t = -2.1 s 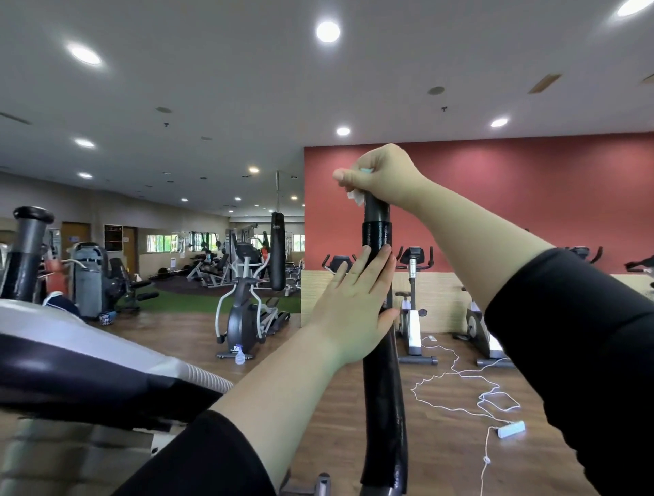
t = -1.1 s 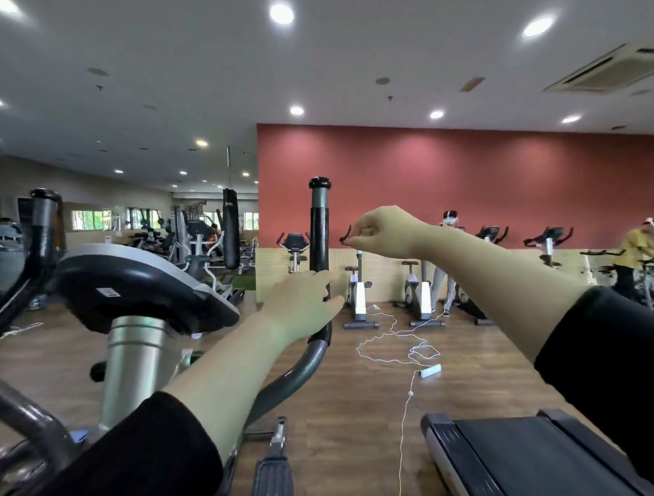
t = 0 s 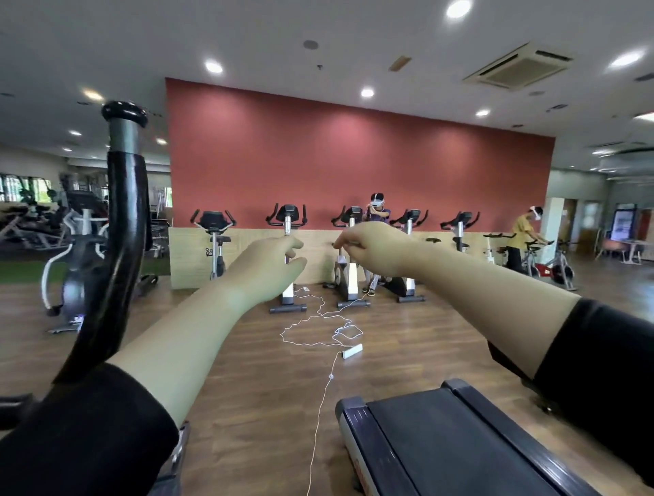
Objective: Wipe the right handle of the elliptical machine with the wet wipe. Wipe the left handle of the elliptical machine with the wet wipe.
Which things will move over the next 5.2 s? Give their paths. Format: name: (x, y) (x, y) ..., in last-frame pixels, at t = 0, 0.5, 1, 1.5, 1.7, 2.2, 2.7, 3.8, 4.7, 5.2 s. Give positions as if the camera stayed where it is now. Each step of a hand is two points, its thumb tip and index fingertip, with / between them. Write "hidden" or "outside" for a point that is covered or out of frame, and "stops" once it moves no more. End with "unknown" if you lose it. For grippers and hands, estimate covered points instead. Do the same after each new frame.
white wet wipe: hidden hidden hidden hidden hidden (151, 213) (100, 223) hidden (65, 142) (111, 116)
left hand: (302, 253)/(303, 239) (261, 245)/(261, 229) (259, 226)/(259, 216) (224, 216)/(223, 208) (205, 215)/(202, 207) (135, 217)/(125, 208) (98, 228)/(78, 219) (192, 209)/(176, 199) (180, 152)/(167, 139) (157, 124)/(149, 111)
right hand: (352, 240)/(336, 244) (331, 228)/(318, 234) (282, 226)/(274, 229) (244, 215)/(240, 216) (224, 216)/(220, 217) (152, 215)/(142, 214) (102, 223)/(89, 221) (160, 212)/(165, 195) (81, 147)/(54, 99) (110, 112)/(113, 79)

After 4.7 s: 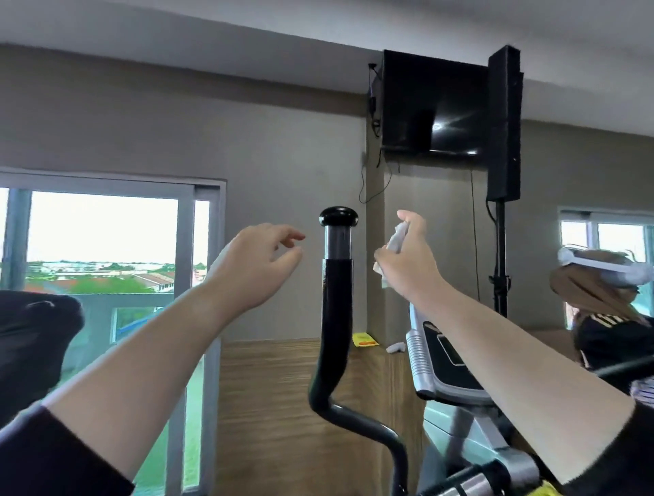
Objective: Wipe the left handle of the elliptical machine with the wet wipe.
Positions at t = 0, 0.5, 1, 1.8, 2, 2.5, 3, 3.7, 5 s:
white wet wipe: (391, 251) (375, 209) (345, 225) (393, 220) (404, 220) (324, 212) (362, 229) (343, 242) (340, 243)
left hand: (297, 244)/(306, 234) (338, 199)/(345, 186) (346, 175)/(334, 197) (318, 194)/(318, 184) (306, 192)/(308, 191) (271, 197)/(285, 196) (316, 199)/(332, 196) (330, 201)/(344, 201) (328, 201)/(344, 204)
right hand: (381, 254)/(395, 214) (384, 199)/(371, 166) (343, 223)/(359, 167) (398, 214)/(390, 204) (412, 202)/(400, 213) (333, 196)/(318, 208) (363, 207)/(351, 210) (327, 222)/(326, 242) (339, 237)/(329, 256)

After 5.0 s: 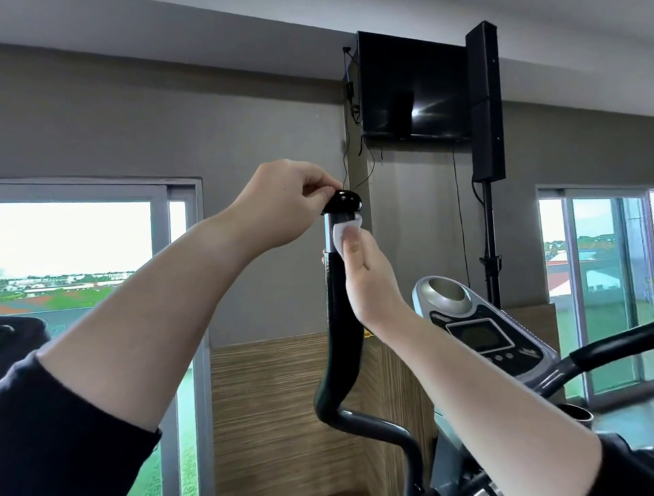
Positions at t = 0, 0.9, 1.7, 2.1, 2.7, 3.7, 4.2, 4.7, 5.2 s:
white wet wipe: (344, 233) (347, 272) (348, 321) (344, 266) (347, 285) (354, 262) (337, 244) (347, 329) (356, 336)
left hand: (328, 184)/(346, 186) (327, 187)/(346, 190) (326, 186)/(345, 190) (323, 184)/(343, 189) (318, 197)/(341, 185) (310, 190)/(346, 187) (316, 196)/(349, 187) (342, 241)/(350, 198) (366, 270)/(365, 264)
right hand: (344, 226)/(332, 249) (332, 273)/(342, 278) (318, 320)/(338, 322) (309, 264)/(337, 270) (312, 285)/(334, 292) (306, 244)/(305, 254) (302, 244)/(332, 239) (314, 338)/(336, 336) (333, 337)/(329, 312)

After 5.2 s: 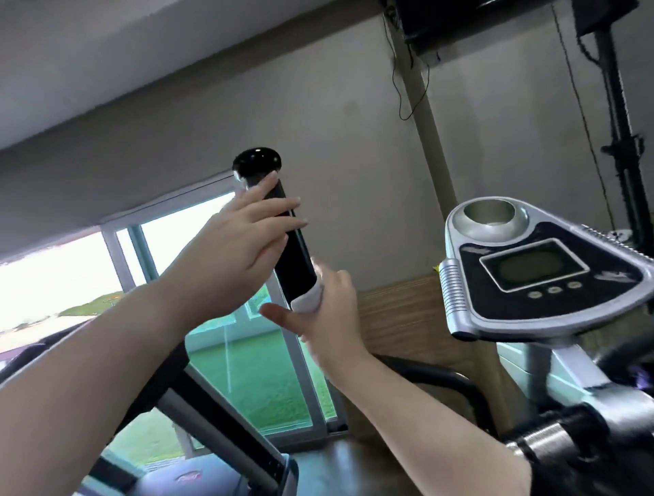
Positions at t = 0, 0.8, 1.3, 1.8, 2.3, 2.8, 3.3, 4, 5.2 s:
white wet wipe: (309, 297) (322, 334) (327, 335) (355, 359) (363, 361) (365, 362) (372, 363) (419, 366) (585, 403)
left hand: (282, 231)/(303, 221) (319, 276)/(325, 269) (324, 281)/(320, 282) (333, 289)/(314, 309) (330, 309)/(322, 329) (335, 307)/(323, 330) (336, 310)/(320, 331) (339, 313)/(323, 327) (478, 382)/(470, 402)
right hand: (256, 304)/(290, 274) (307, 335)/(330, 312) (302, 344)/(318, 324) (346, 369)/(353, 358) (377, 367)/(371, 363) (376, 376)/(369, 364) (374, 380)/(378, 366) (424, 383)/(430, 362) (596, 394)/(621, 417)

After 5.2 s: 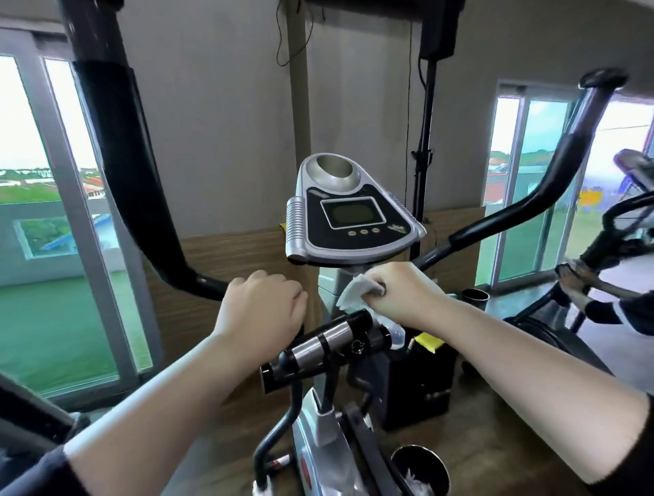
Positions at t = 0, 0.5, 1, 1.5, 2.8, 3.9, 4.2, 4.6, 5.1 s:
white wet wipe: (364, 300) (373, 305) (337, 327) (331, 319) (313, 332) (340, 318) (332, 339) (333, 336) (323, 326)
left hand: (300, 287)/(291, 305) (300, 355)/(299, 334) (289, 383)/(280, 350) (274, 385)/(262, 348) (259, 396)/(284, 352) (276, 370)/(291, 331) (272, 350)/(294, 334) (273, 354)/(293, 332) (271, 356)/(292, 333)
right hand: (371, 294)/(380, 305) (369, 299)/(383, 318) (314, 345)/(303, 319) (329, 319)/(323, 318) (290, 342)/(289, 342) (337, 304)/(345, 323) (305, 358)/(302, 325) (316, 352)/(321, 314) (328, 314)/(321, 329)

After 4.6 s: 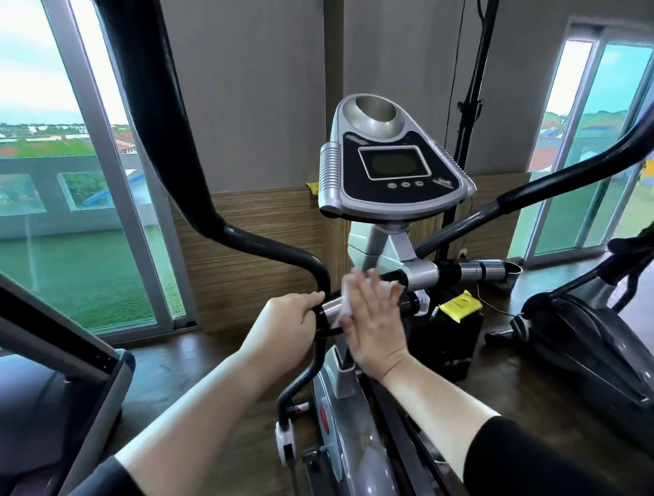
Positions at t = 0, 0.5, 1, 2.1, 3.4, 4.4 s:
white wet wipe: (366, 294) (356, 283) (394, 274) hidden (474, 257) (464, 256)
left hand: (303, 307)/(324, 287) (300, 309)/(323, 288) (350, 300)/(359, 280) (399, 247)/(406, 236) (410, 254)/(399, 261) (410, 255)/(400, 261)
right hand: (347, 309)/(354, 270) (363, 271)/(353, 286) (397, 282)/(388, 261) (431, 259)/(418, 260) (484, 253)/(473, 270) (482, 253)/(497, 250)

